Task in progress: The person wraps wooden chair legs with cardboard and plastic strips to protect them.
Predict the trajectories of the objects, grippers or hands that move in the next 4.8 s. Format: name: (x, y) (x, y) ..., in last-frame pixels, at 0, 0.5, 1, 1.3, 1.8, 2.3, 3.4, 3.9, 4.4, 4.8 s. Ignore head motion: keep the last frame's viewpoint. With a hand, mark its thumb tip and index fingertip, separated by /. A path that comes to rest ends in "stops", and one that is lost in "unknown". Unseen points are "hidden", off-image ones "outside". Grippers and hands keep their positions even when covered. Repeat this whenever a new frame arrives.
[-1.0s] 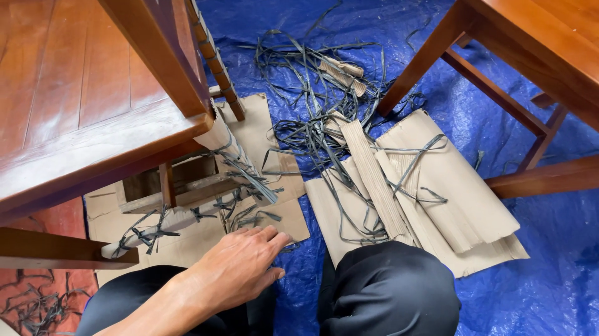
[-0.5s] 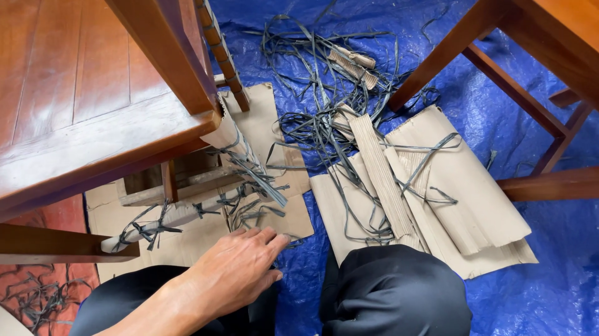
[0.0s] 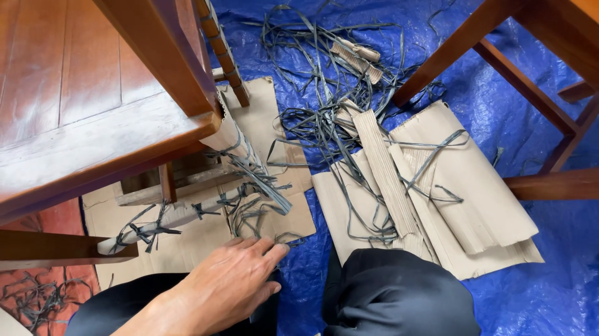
left hand: (276, 289)/(276, 260) (269, 281)/(277, 244) (280, 263)/(295, 256) (262, 260)/(276, 248) (224, 305)/(216, 274) outside/(210, 311) (112, 320)/(106, 301) (117, 317)/(112, 297) (119, 313)/(114, 294) (121, 311)/(115, 291)
right hand: (466, 325)/(474, 320) (393, 194)/(413, 175) (375, 154)/(383, 135) (379, 164)/(388, 145) (402, 199)/(414, 177) (371, 109)/(374, 93) (358, 154)/(358, 142) (349, 170)/(351, 164) (353, 182)/(356, 174) (331, 201)/(348, 184)

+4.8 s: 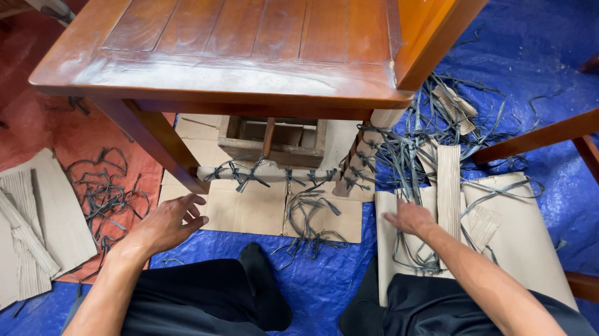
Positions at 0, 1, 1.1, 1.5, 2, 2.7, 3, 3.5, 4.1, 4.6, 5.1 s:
long corrugated cardboard strip: (448, 203) (448, 203) (448, 203) (448, 203) (448, 203) (448, 203) (448, 203) (448, 203) (449, 199) (436, 195) hidden
bunch of dark plastic strips: (410, 231) (410, 231) (403, 212) (391, 217) stops
left hand: (204, 220)/(201, 203) (208, 219)/(202, 204) (208, 219)/(203, 204) (209, 220)/(204, 205) (212, 217)/(205, 201) (212, 224)/(207, 206) (209, 223)/(203, 205) (211, 220)/(205, 203) (227, 266)/(230, 227) (240, 243)/(240, 219) (220, 210)/(218, 191)
right hand: (385, 213)/(403, 206) (404, 194)/(437, 174) (400, 199)/(424, 178) (382, 186)/(388, 186) (435, 206)/(460, 196) (402, 148)/(410, 130) (427, 120)/(435, 99) (438, 117)/(437, 102) (445, 159)/(452, 158) (432, 183)/(444, 182) unknown

